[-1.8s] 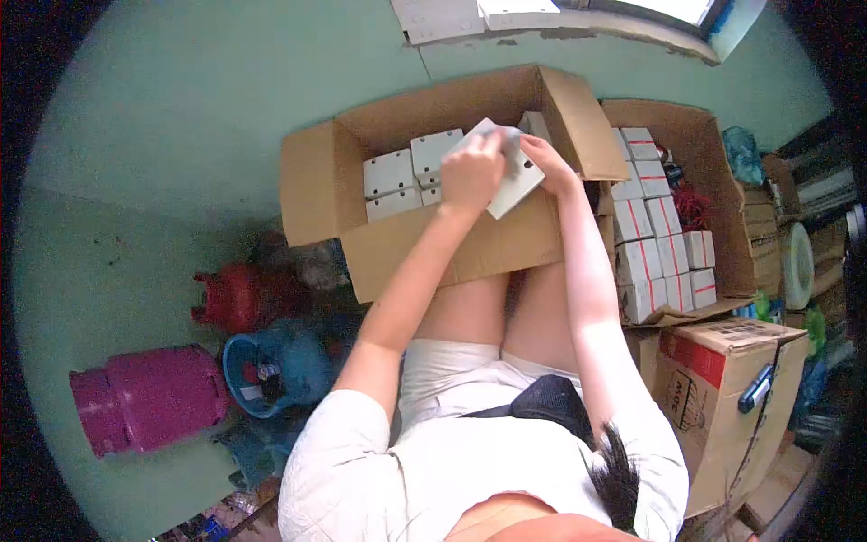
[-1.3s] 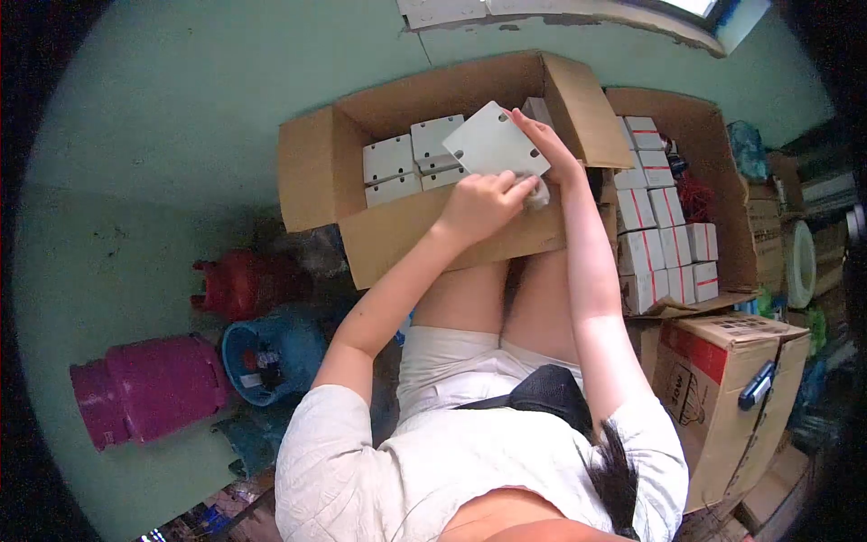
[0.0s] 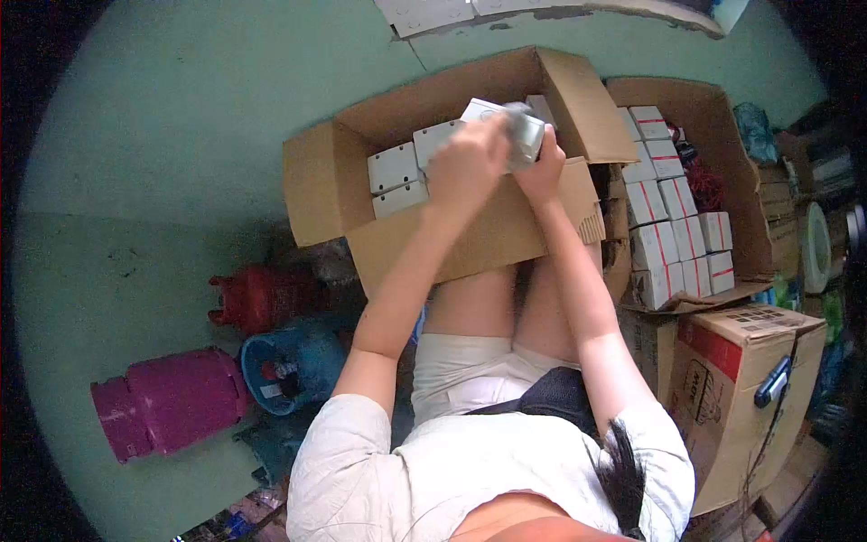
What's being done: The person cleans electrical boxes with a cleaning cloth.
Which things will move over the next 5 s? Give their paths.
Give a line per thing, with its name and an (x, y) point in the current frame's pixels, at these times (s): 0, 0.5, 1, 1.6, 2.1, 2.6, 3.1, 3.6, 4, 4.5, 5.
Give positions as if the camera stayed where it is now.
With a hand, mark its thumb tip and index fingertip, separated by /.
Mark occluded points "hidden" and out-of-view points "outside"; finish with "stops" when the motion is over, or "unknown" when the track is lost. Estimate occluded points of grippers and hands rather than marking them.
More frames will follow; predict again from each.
white square electrical box: (499, 129) (504, 126) (512, 149) (503, 179) (499, 175) (497, 166) (507, 120) (527, 126) (537, 131) (535, 99) (511, 102)
grey-green cleaning cloth: (523, 134) (549, 139) (491, 108) (518, 180) (524, 216) (507, 207) (471, 135) (481, 90) (499, 99) (538, 127) (533, 150)
left hand: (495, 131)/(493, 116) (529, 145)/(522, 128) (483, 112)/(483, 94) (490, 186)/(503, 163) (499, 211)/(520, 194) (486, 209)/(507, 190) (444, 137)/(452, 114) (461, 103)/(470, 78) (493, 125)/(507, 101) (510, 128)/(531, 105) (510, 155)/(538, 142)
right hand: (505, 141)/(529, 132) (502, 145)/(525, 137) (505, 130)/(514, 105) (502, 132)/(483, 139) (498, 138)/(485, 144) (494, 150)/(485, 144) (511, 111)/(505, 105) (512, 115)/(504, 117) (522, 128)/(505, 127) (522, 116)/(511, 115) (516, 122)/(507, 121)

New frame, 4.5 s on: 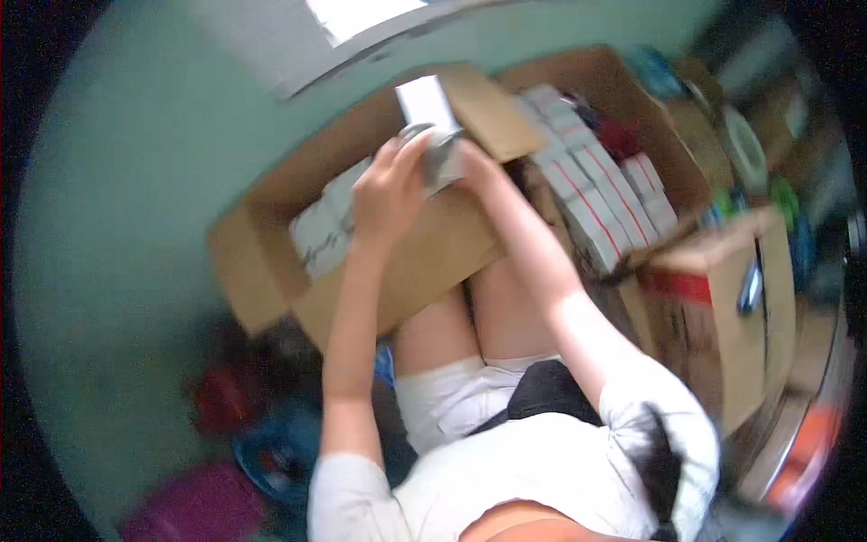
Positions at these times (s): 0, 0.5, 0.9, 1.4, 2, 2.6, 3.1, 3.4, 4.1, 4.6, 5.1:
white square electrical box: (429, 119) (403, 130) (420, 130) (408, 109) (403, 161) (389, 185) (398, 172) (395, 172) (405, 172) (405, 174) (403, 181)
grey-green cleaning cloth: (438, 149) (440, 171) (444, 178) (410, 183) (389, 179) (425, 193) (443, 185) (435, 175) (391, 180) (383, 179) (381, 202)
left hand: (411, 160)/(424, 130) (419, 183)/(443, 162) (422, 190)/(441, 170) (392, 199)/(400, 175) (394, 196)/(390, 185) (423, 207)/(418, 204) (434, 173)/(441, 167) (427, 173)/(430, 165) (380, 177)/(376, 173) (383, 201)/(382, 197) (366, 214)/(369, 197)
right hand: (421, 140)/(411, 142) (418, 147)/(409, 150) (409, 151)/(400, 155) (425, 128)/(417, 129) (429, 151)/(433, 130) (419, 173)/(415, 155) (457, 167)/(439, 144) (453, 168)/(436, 145) (440, 170)/(433, 148) (434, 165)/(437, 149) (416, 169)/(419, 151)

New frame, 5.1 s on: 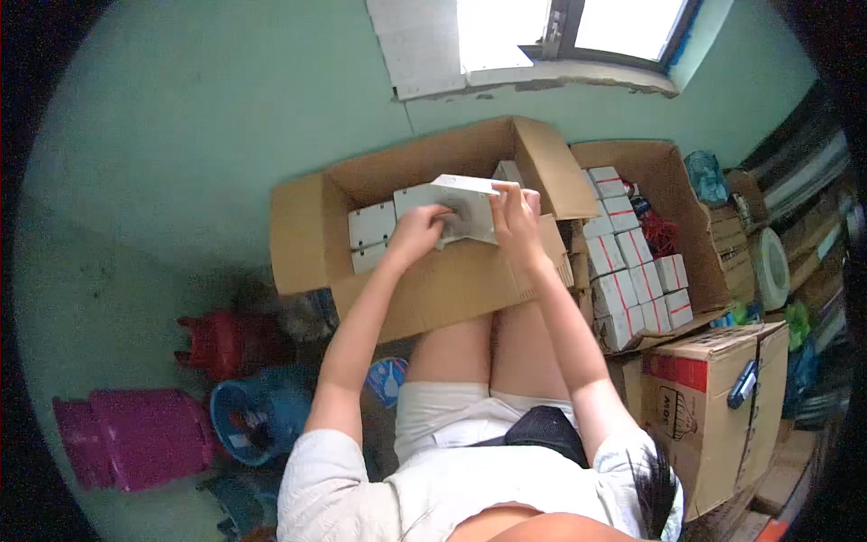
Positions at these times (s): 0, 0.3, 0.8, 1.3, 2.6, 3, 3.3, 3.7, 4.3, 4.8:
white square electrical box: (480, 207) (517, 175) (526, 35) (503, 57) stops
grey-green cleaning cloth: (452, 220) (403, 230) (406, 234) (405, 231) (405, 233) (388, 228) (375, 235) (378, 239) (417, 210) (492, 168)
white square electrical box: (413, 201) (413, 201) (413, 201) (413, 201) (413, 201) (413, 201) (413, 201) (419, 196) (494, 178) (495, 178)
left hand: (436, 224)/(443, 211) (393, 239)/(394, 227) (394, 243)/(393, 232) (394, 241)/(393, 230) (395, 242)/(394, 230) (382, 243)/(380, 230) (365, 250)/(371, 237) (364, 244)/(373, 239) (409, 214)/(402, 200) (496, 195)/(503, 179)
right hand: (496, 200)/(504, 186) (550, 172)/(551, 142) (548, 54)/(557, 40) (535, 69)/(534, 49) (519, 68)/(524, 46) (505, 81)/(528, 59) (432, 206)/(416, 167) (424, 206)/(430, 186) (509, 176)/(484, 178) (510, 172)/(484, 179)

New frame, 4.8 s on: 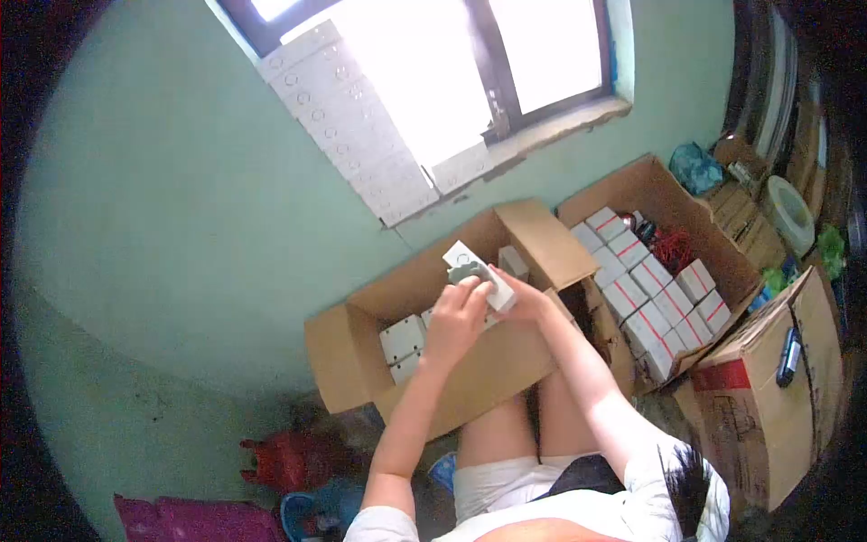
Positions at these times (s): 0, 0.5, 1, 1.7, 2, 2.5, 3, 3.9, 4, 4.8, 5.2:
grey-green cleaning cloth: (469, 274) (445, 260) (497, 292) (468, 277) (447, 273) (459, 321) (475, 340) (494, 308) (463, 296) (496, 293) (529, 304)
white square electrical box: (481, 276) (482, 283) (480, 274) (482, 285) (481, 292) (458, 310) (455, 316) (501, 298) (504, 297) (502, 294) (497, 293)
left hand: (479, 296)/(481, 280) (469, 294)/(473, 278) (481, 317)/(490, 298) (469, 308)/(480, 289) (469, 310)/(478, 294) (457, 339)/(464, 326) (460, 358)/(469, 342) (496, 338)/(509, 321) (486, 322)/(491, 304) (499, 317)/(500, 300) (512, 319)/(518, 306)
right hand: (495, 266)/(475, 279) (497, 266)/(477, 282) (498, 268)/(478, 282) (494, 269)/(474, 288) (491, 275)/(472, 291) (469, 299)/(463, 291) (465, 297)/(461, 283) (514, 266)/(498, 265) stops

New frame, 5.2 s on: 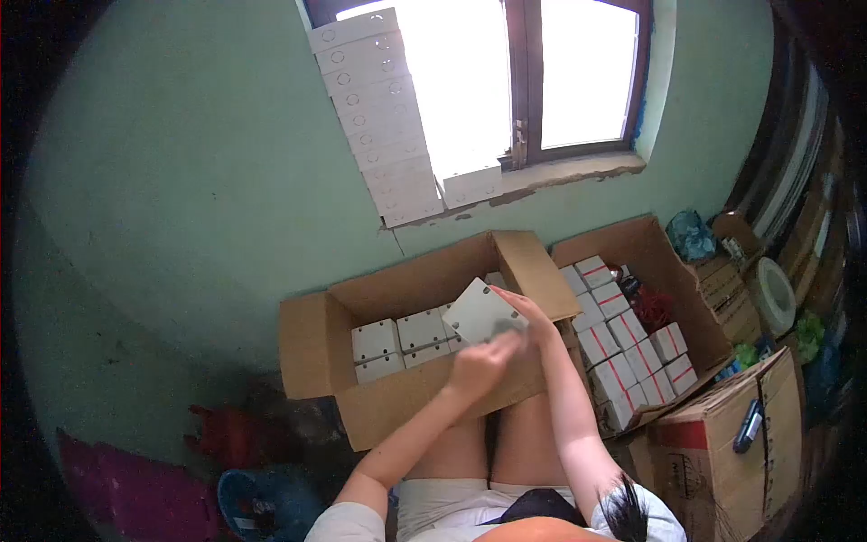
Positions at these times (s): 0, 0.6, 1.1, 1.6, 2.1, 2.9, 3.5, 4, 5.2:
grey-green cleaning cloth: (511, 332) (481, 298) (478, 289) (519, 332) (516, 327) (498, 332) (473, 316) (479, 344) (513, 317)
left hand: (492, 344)/(500, 332) (489, 326)/(499, 314) (488, 311)/(494, 297) (505, 347)/(516, 334) (499, 337)/(512, 324) (487, 348)/(500, 336) (470, 336)/(479, 321) (465, 361)/(481, 347) (497, 319)/(496, 304)
right hand: (505, 294)/(490, 288) (506, 293)/(489, 288) (506, 295)/(491, 289) (501, 296)/(488, 289) (514, 290)/(492, 287) (509, 293)/(496, 284) (510, 294)/(496, 281) (503, 297)/(494, 291) (485, 328)/(508, 319)

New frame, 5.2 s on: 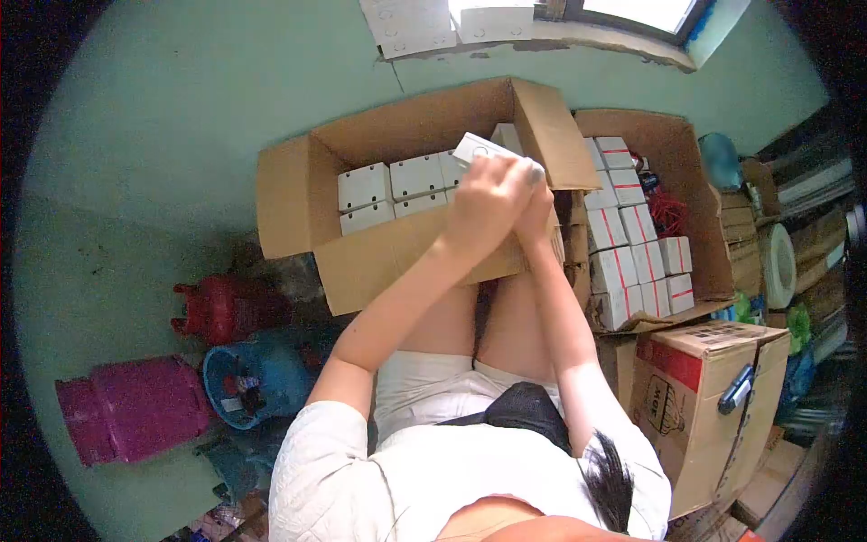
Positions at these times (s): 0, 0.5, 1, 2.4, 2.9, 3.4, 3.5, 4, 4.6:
grey-green cleaning cloth: (534, 173) (486, 134) (463, 131) (527, 183) (483, 131) (477, 129) (494, 136) (470, 117) (501, 142)
white square electrical box: (492, 156) (507, 162) (498, 160) (519, 142) (499, 154) (500, 160) (502, 151) (499, 148) (499, 144)
left hand: (512, 171)/(514, 153) (491, 144)/(491, 122) (460, 127)/(456, 121) (513, 185)/(532, 174) (491, 130)/(482, 115) (479, 130)/(487, 116) (490, 146)/(501, 130) (477, 139)/(484, 121) (496, 161)/(508, 148)
right hand: (493, 181)/(521, 176) (491, 177)/(524, 172) (489, 173)/(521, 168) (540, 146)/(512, 136) (522, 150)/(497, 145) (520, 148)/(498, 140) (524, 147)/(499, 140) (524, 152)/(500, 146) (527, 151)/(504, 150)

